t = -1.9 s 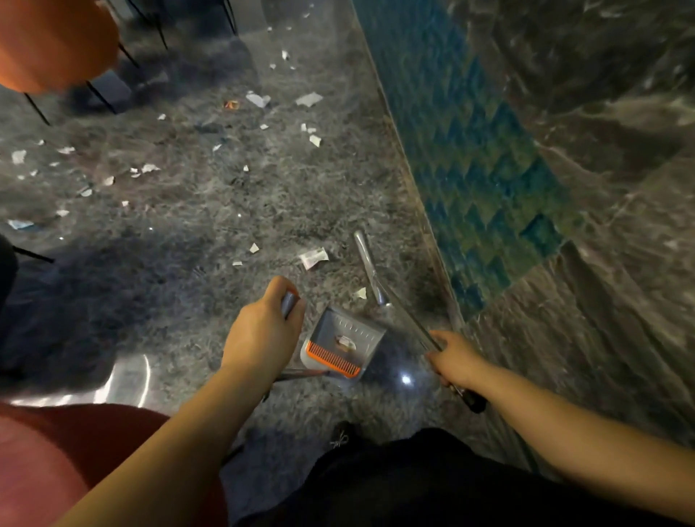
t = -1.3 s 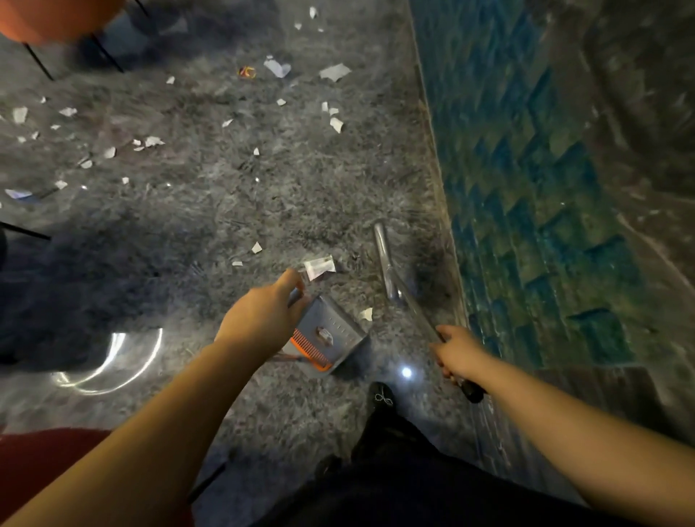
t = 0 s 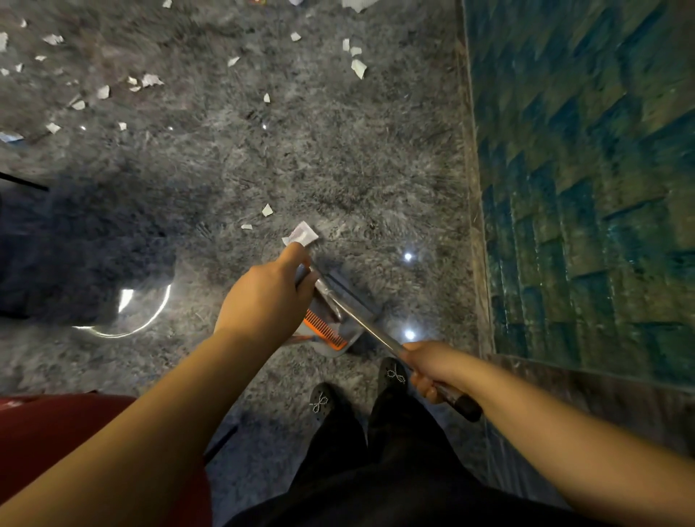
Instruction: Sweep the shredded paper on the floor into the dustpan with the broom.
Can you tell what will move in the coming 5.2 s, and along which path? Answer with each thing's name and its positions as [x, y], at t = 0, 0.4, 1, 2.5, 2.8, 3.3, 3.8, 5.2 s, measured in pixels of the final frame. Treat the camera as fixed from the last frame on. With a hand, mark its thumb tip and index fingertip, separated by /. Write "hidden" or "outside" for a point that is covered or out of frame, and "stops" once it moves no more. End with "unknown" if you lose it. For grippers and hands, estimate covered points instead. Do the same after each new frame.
broom with metal handle: [375, 331] [349, 316] [306, 262] [191, 281] [179, 242] [194, 157] [177, 167] [195, 24]
gray dustpan with orange comb: [337, 321] [292, 332] [166, 315] [85, 285] [59, 265] [38, 180] [26, 149] outside
printed paper piece: [301, 235] [278, 245] [200, 244] [92, 290] [60, 271] [39, 186] [26, 156] outside
small triangular paper scrap: [342, 284] [283, 276] [201, 278] hidden hidden hidden hidden hidden
left hand: [315, 270]/[301, 265] [246, 287]/[233, 280] [112, 277]/[94, 274] [50, 245]/[31, 243] outside [3, 122]/outside outside outside
right hand: [403, 353]/[402, 359] [382, 354]/[374, 357] [329, 300]/[329, 287] [214, 296]/[220, 290] [199, 263]/[199, 261] [211, 176]/[219, 177] [188, 181]/[200, 178] [206, 37]/[217, 38]

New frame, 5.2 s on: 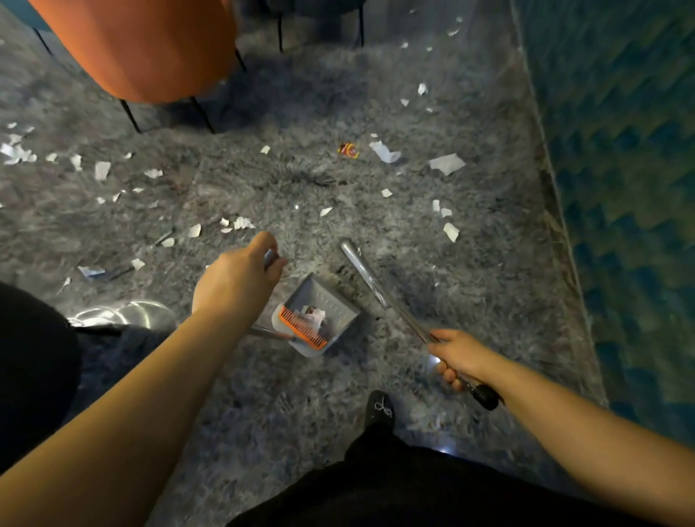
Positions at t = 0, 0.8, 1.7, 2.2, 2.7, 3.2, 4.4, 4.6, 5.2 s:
broom with metal handle: [404, 315] [399, 195] [372, 194] [435, 156] [511, 137] [514, 133] [433, 107] [398, 103] [351, 123]
gray dustpan with orange comb: [315, 315] [325, 176] [328, 155] [377, 130] [460, 105] [481, 91] [397, 84] [353, 87] [297, 99]
printed paper piece: [312, 317] [322, 178] [326, 156] [374, 130] [457, 106] [479, 92] [394, 85] [349, 89] [295, 101]
cream paper scrap: [451, 231] [451, 231] [451, 231] [451, 231] [451, 231] [451, 231] [410, 85] [364, 89] [309, 100]
small white paper scrap: [358, 253] [358, 253] [340, 255] [372, 231] [420, 215] [423, 215] hidden hidden hidden
left hand: [284, 257]/[267, 252] [317, 130]/[306, 126] [320, 119]/[310, 115] [370, 94]/[363, 88] [459, 68]/[452, 66] [487, 51]/[477, 50] [377, 48]/[368, 46] [333, 57]/[324, 55] [278, 69]/[266, 70]
right hand: [428, 346]/[424, 329] [413, 211]/[411, 208] [389, 208]/[381, 208] [445, 178]/[441, 171] [526, 155]/[521, 153] [527, 146]/[527, 144] [448, 122]/[441, 117] [414, 118]/[408, 110] [365, 124]/[366, 132]

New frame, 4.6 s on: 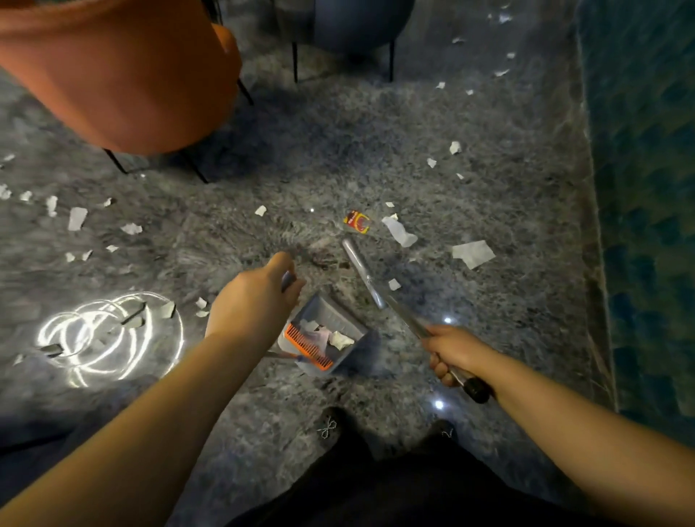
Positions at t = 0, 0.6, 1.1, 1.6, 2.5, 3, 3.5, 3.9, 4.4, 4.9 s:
broom with metal handle: [402, 312] [337, 300] [310, 322] [368, 290] [420, 244] [423, 222] [410, 178] [372, 167] [328, 166] [300, 141]
gray dustpan with orange comb: [324, 335] [241, 324] [239, 323] [270, 296] [388, 217] [389, 210] [342, 160] [311, 140] [282, 128] [231, 111]
printed paper piece: [317, 339] [237, 329] [236, 323] [270, 299] hidden hidden hidden hidden hidden hidden
red and yellow wrapper: [356, 222] [356, 222] [356, 222] [356, 222] [356, 222] [356, 222] [356, 222] [353, 222] [309, 240] [277, 224]
cream paper scrap: [341, 340] [259, 326] [254, 323] [284, 305] [399, 221] [404, 216] [355, 166] [322, 146] hidden hidden
small square paper scrap: [394, 285] [394, 285] [394, 285] [394, 285] [381, 292] hidden hidden hidden hidden hidden
left hand: [299, 278]/[284, 276] [217, 273]/[200, 272] [219, 274]/[200, 273] [257, 247]/[242, 239] [387, 162]/[375, 160] [352, 153]/[338, 149] [316, 110]/[303, 108] [296, 92]/[283, 89] [282, 80]/[271, 78] [198, 69]/[185, 69]
right hand: [424, 343]/[415, 331] [354, 315]/[357, 309] [339, 333]/[337, 320] [389, 316]/[385, 303] [446, 258]/[439, 253] [447, 234]/[441, 227] [424, 192]/[418, 187] [382, 179]/[381, 181] [345, 172]/[339, 172] [314, 146]/[313, 146]

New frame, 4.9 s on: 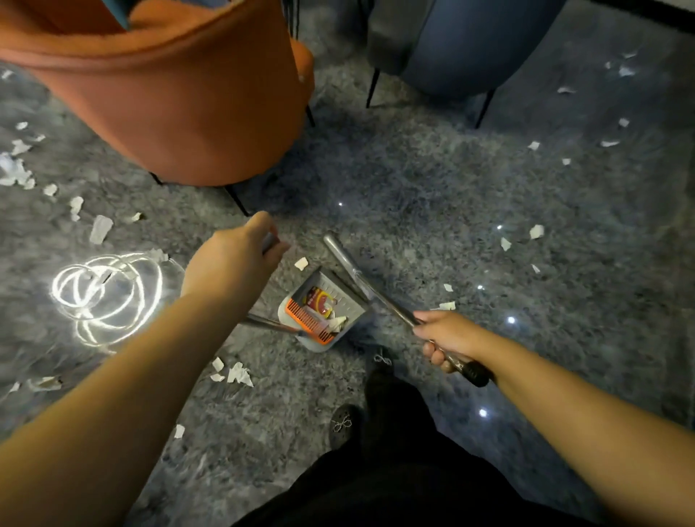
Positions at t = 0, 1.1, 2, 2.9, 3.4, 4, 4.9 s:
broom with metal handle: [393, 306] [316, 266] [428, 329] [553, 346] [514, 363] [552, 363] [503, 366]
gray dustpan with orange comb: [323, 310] [247, 270] [362, 340] [505, 340] [507, 340] [514, 353] [492, 355]
red and yellow wrapper: [319, 302] [265, 307] [338, 308] [399, 320] [390, 312] [400, 321] [383, 322]
long white paper strip: [450, 326] [450, 326] [450, 326] [450, 326] [407, 354] [426, 345] [399, 350]
small cream paper scrap: [301, 263] hidden [378, 328] [520, 328] hidden hidden hidden
left hand: [288, 241]/[267, 236] [215, 209]/[193, 212] [343, 281]/[334, 263] [515, 278]/[501, 268] [521, 274]/[507, 263] [513, 282]/[499, 273] [496, 277]/[480, 274]
right hand: [414, 331]/[408, 313] [345, 261]/[341, 261] [447, 364]/[437, 349] [567, 376]/[559, 377] [545, 389]/[532, 373] [580, 397]/[563, 376] [535, 392]/[519, 373]

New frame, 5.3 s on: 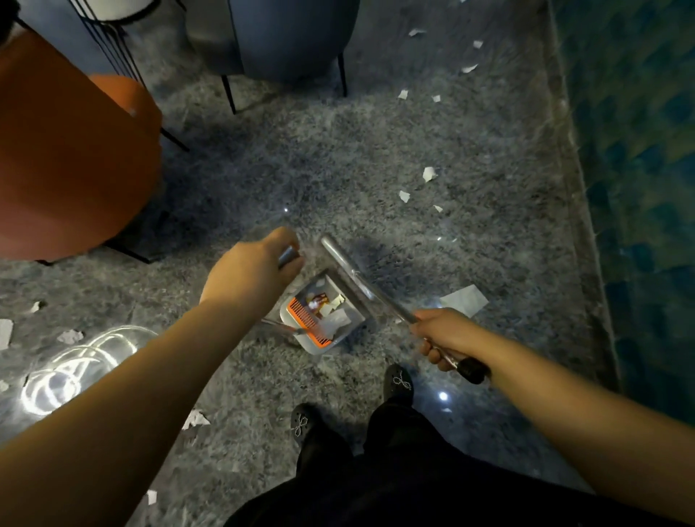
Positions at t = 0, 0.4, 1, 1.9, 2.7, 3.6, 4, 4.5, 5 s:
broom with metal handle: [393, 308] [488, 298] [577, 315] [502, 226] [505, 151] [471, 119] [444, 117] [434, 109] [416, 107]
gray dustpan with orange comb: [324, 312] [423, 286] [493, 274] [474, 218] [411, 119] [439, 56] [416, 66] [374, 78] [357, 91]
red and yellow wrapper: [318, 303] [422, 276] [489, 263] [465, 205] [405, 110] [434, 50] [414, 62] [370, 72] [350, 87]
long white paper strip: [335, 321] [390, 308] [421, 307] [426, 277] [379, 208] [388, 195] [379, 199] [367, 195] [347, 211]
large white paper sheet: [464, 301] [464, 301] [464, 301] [416, 238] [375, 162] [393, 133] [376, 134] [364, 127] [339, 131]
crumpled white paper scrap: [429, 174] [429, 174] [429, 174] [429, 174] [429, 174] [390, 193] hidden hidden hidden
left hand: [303, 258]/[290, 251] [412, 226]/[403, 216] [501, 206]/[487, 197] [448, 149]/[436, 142] [396, 63]/[386, 57] outside [407, 18]/[396, 14] [339, 43]/[326, 42] [315, 51]/[304, 50]
right hand: [413, 330]/[401, 321] [504, 328]/[496, 322] [584, 340]/[578, 329] [521, 246]/[514, 238] [515, 166]/[510, 165] [487, 125]/[481, 130] [462, 124]/[450, 132] [450, 121]/[442, 121] [439, 104]/[430, 109]

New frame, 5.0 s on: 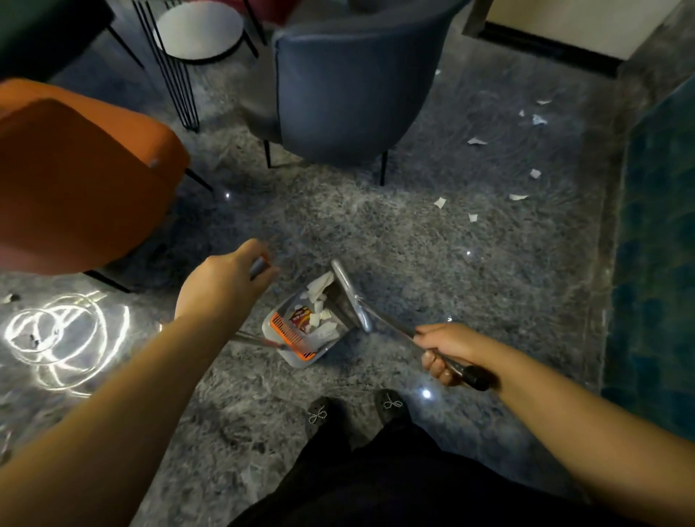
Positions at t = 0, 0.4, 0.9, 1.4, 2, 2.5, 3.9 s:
broom with metal handle: [393, 324] [406, 329] [393, 298] [364, 348] [373, 296] [357, 248] [358, 323]
gray dustpan with orange comb: [307, 325] [302, 338] [294, 336] [283, 342] [280, 333] [276, 313] [295, 334]
red and yellow wrapper: [301, 317] [295, 329] [285, 329] [279, 328] [271, 326] [269, 307] hidden
long white paper strip: [321, 336] [321, 341] [309, 341] [304, 339] [297, 337] [291, 316] [311, 341]
large white paper sheet: [320, 286] [329, 297] [321, 265] [310, 257] [310, 257] [310, 257] [287, 316]
left hand: [275, 267]/[260, 264] [257, 270]/[243, 272] [253, 274]/[237, 274] [252, 273]/[235, 275] [243, 270]/[225, 270] [247, 259]/[231, 262] [258, 280]/[239, 279]
right hand: [415, 341]/[412, 327] [427, 332]/[426, 334] [418, 312]/[413, 297] [400, 350]/[388, 339] [402, 307]/[395, 292] [367, 258]/[372, 245] [392, 333]/[383, 326]

